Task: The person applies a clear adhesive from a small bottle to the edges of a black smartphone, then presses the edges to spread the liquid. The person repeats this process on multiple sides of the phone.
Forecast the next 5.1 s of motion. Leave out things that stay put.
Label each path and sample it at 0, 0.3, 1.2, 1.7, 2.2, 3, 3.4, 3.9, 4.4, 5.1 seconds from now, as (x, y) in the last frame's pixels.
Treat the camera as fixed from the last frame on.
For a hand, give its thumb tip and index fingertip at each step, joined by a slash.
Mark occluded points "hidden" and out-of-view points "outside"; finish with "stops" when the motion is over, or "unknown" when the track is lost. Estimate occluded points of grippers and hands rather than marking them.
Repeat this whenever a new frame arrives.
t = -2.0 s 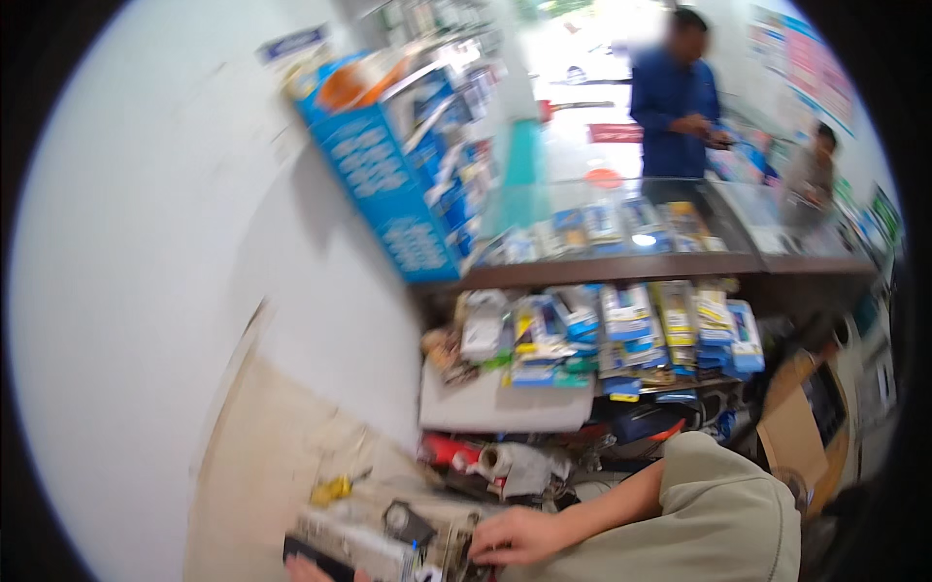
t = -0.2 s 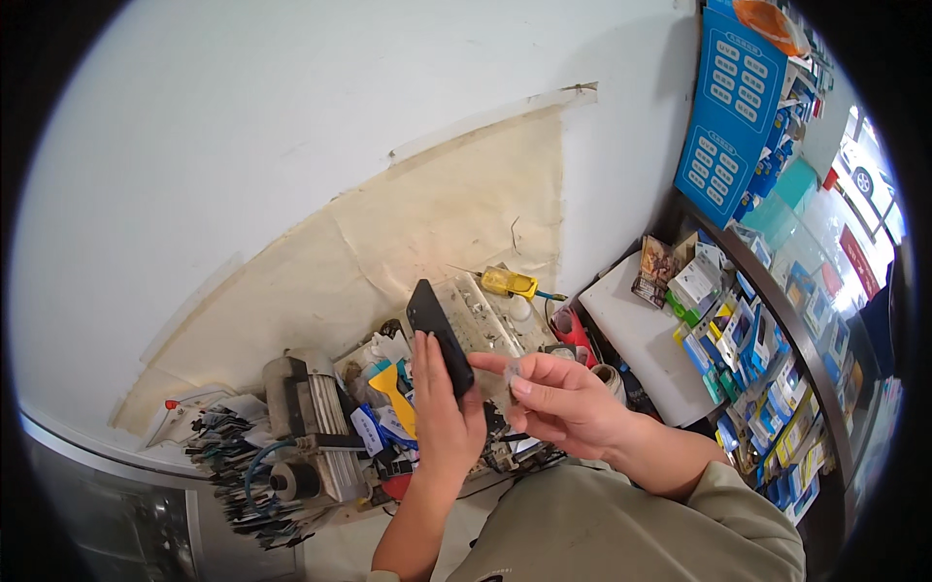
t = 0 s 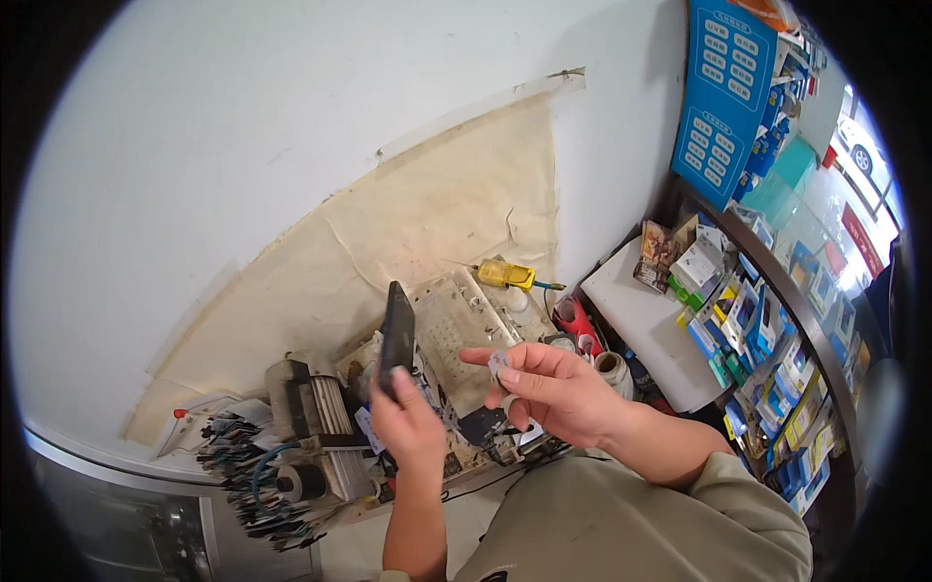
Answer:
black smartphone: (396, 342) (439, 413) (461, 480) (480, 490) (476, 493) (470, 497) (473, 494) (477, 489) (481, 490) (439, 493)
double-edge razor blade: (499, 365) (495, 385) (550, 455) (543, 485) (540, 490) (534, 487) (533, 483) (539, 474) (536, 476) (469, 489)
left hand: (399, 371)/(384, 354) (387, 461)/(406, 412) (448, 496)/(443, 435) (472, 516)/(469, 456) unknown
right hand: (504, 373)/(495, 379) (503, 394)/(486, 389) (563, 460)/(554, 443) (572, 488)/(562, 476) (568, 500)/(561, 480) (560, 493)/(551, 480) (564, 498)/(559, 472) (568, 485)/(558, 463) (565, 483)/(553, 465) (543, 337)/(544, 289)

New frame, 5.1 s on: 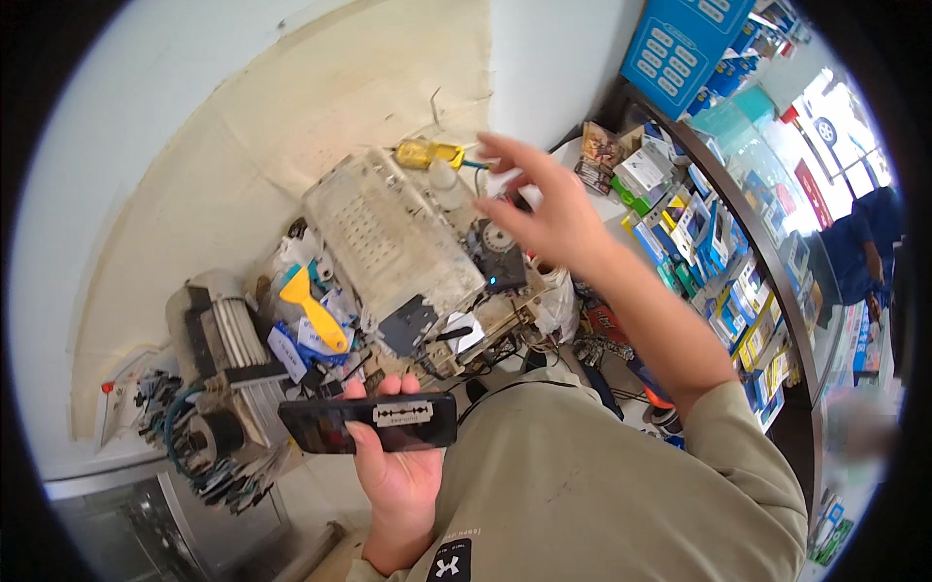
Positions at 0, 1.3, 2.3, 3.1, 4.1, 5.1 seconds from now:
black smartphone: (367, 423) (394, 398) (399, 397) (403, 396) (383, 413) (421, 388)
double-edge razor blade: (403, 413) (446, 410) (453, 413) (455, 414) (432, 415) (489, 373)
small translucent squeeze bottle with needle tip: (446, 182) (597, 398) (602, 395) (608, 399) (452, 183) (452, 183)
left hand: (346, 434)/(348, 374) (366, 419)/(383, 361) (376, 413)/(399, 360) (378, 413)/(401, 360) (360, 424)/(371, 374) (407, 405)/(440, 344)
right hand: (479, 216)/(479, 160) (601, 426)/(573, 359) (607, 429)/(577, 360) (615, 430)/(588, 351) (492, 223)/(481, 174) (509, 383)/(504, 351)

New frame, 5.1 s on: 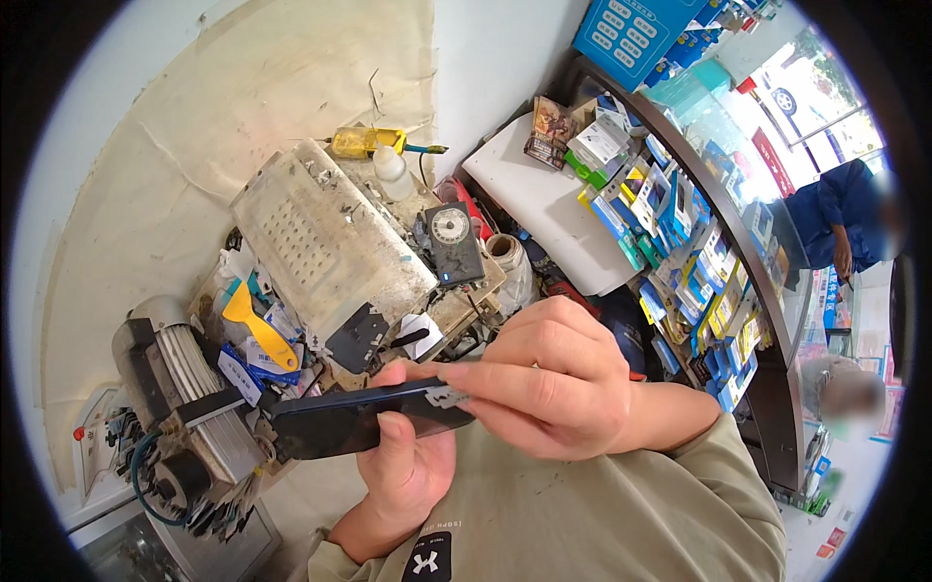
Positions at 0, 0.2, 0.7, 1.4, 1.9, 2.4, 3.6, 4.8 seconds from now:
black smartphone: (376, 419) (375, 424) (376, 432) (380, 434) (378, 438) (374, 443) (391, 435) (395, 457)
double-edge razor blade: (450, 396) (450, 408) (453, 417) hidden hidden hidden (429, 422) (453, 453)
left hand: (364, 440)/(391, 367) (367, 445)/(398, 374) (379, 457)/(409, 388) (399, 457)/(407, 393) (398, 462)/(408, 402) (393, 467)/(405, 411) (394, 444)/(419, 371) (427, 480)/(429, 407)
right hand: (475, 401)/(464, 371) (464, 410)/(454, 373) (464, 416)/(454, 385) (464, 418)/(455, 393) (465, 426)/(459, 402) (458, 431)/(449, 407) (469, 422)/(455, 415) (462, 455)/(453, 427)

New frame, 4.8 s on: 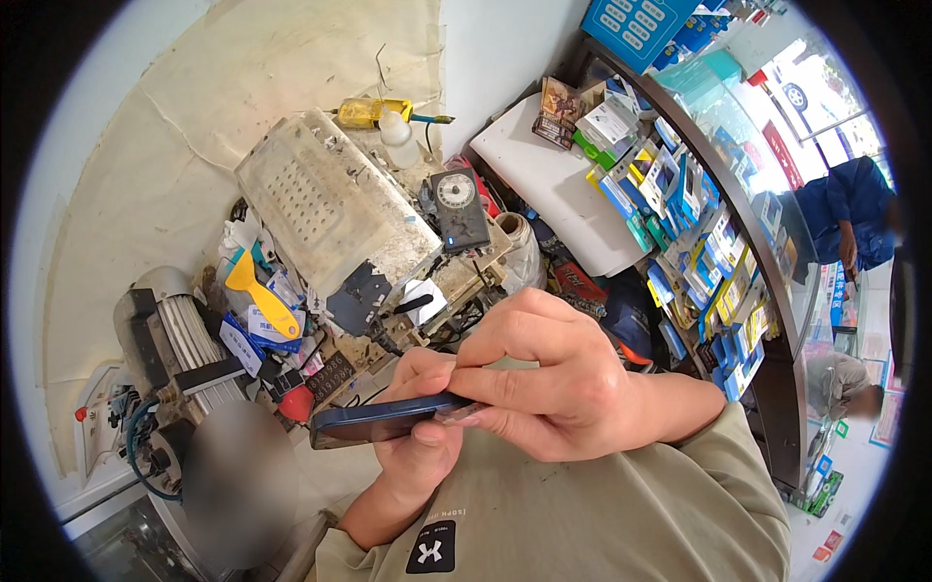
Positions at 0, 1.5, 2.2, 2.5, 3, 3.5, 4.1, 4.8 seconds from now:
black smartphone: (393, 419) (401, 419) (391, 396) (374, 388) (354, 396) (361, 381) (363, 353) (380, 339)
double-edge razor blade: (454, 415) hidden (438, 397) (409, 384) (436, 364) (429, 350) (434, 329) (450, 320)
left hand: (426, 445)/(430, 367) (409, 465)/(433, 382) (387, 423)/(408, 339) (356, 412)/(381, 333) (298, 418)/(332, 342) (306, 382)/(348, 317) (307, 328)/(361, 287) (323, 301)/(383, 273)
right hand: (464, 417)/(455, 385) (454, 442)/(442, 417) (446, 409)/(435, 373) (468, 403)/(445, 375) (484, 368)/(471, 352) (467, 355)/(457, 341) (450, 355)/(458, 343) (462, 342)/(475, 349)

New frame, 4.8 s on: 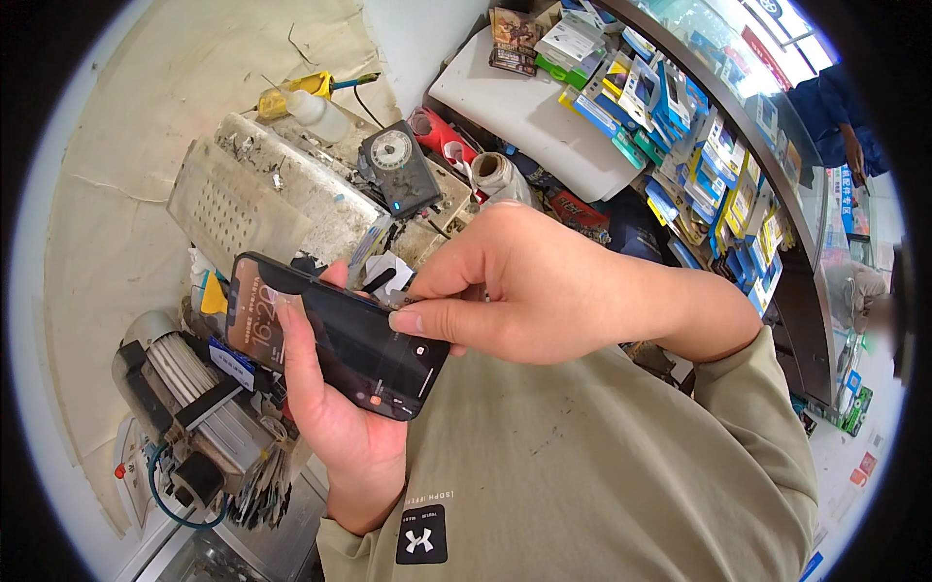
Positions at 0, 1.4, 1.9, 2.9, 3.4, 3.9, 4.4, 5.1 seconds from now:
black smartphone: (336, 336) (338, 340) (331, 352) (278, 409) (312, 379) (312, 382) (304, 390) (289, 397)
double-edge razor blade: (399, 303) (405, 311) (394, 329) (342, 410) (391, 392) (391, 396) (376, 396) (353, 371)
small translucent squeeze bottle with needle tip: (317, 115) (317, 115) (317, 115) (490, 312) (583, 371) (575, 379) (423, 74) (316, 119)
left hand: (267, 315)/(326, 264) (285, 326)/(318, 278) (275, 339)/(327, 286) (249, 428)/(251, 380) (267, 399)/(287, 345) (271, 400)/(291, 351) (259, 407)/(276, 359) (248, 413)/(248, 347)
right hand: (414, 326)/(437, 326) (434, 335)/(437, 325) (418, 363)/(424, 341) (519, 365)/(422, 214) (594, 412)/(539, 314) (591, 417)/(534, 326) (420, 150)/(409, 50) (385, 227)/(336, 175)

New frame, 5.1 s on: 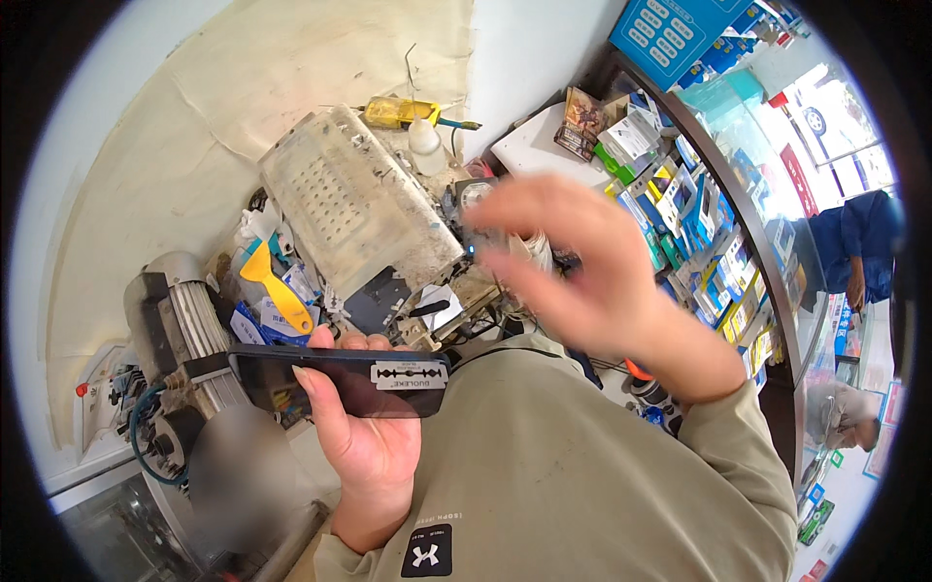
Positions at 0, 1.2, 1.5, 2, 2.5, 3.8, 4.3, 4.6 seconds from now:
black smartphone: (339, 381) (379, 386) (389, 375) (391, 368) (399, 349) (408, 349) stops
double-edge razor blade: (409, 375) (463, 360) (466, 345) (463, 343) (472, 337) (473, 347) stops
left hand: (291, 385)/(314, 324) (345, 386)/(394, 323) (357, 371)/(407, 314) (361, 362)/(414, 307) (339, 315)/(412, 281) (356, 301)/(415, 291) stops
right hand: (484, 265)/(467, 210) (478, 371)/(474, 339) (483, 362)/(478, 344) (483, 362)/(478, 345) (480, 362)/(495, 375) (470, 374)/(479, 391) stops

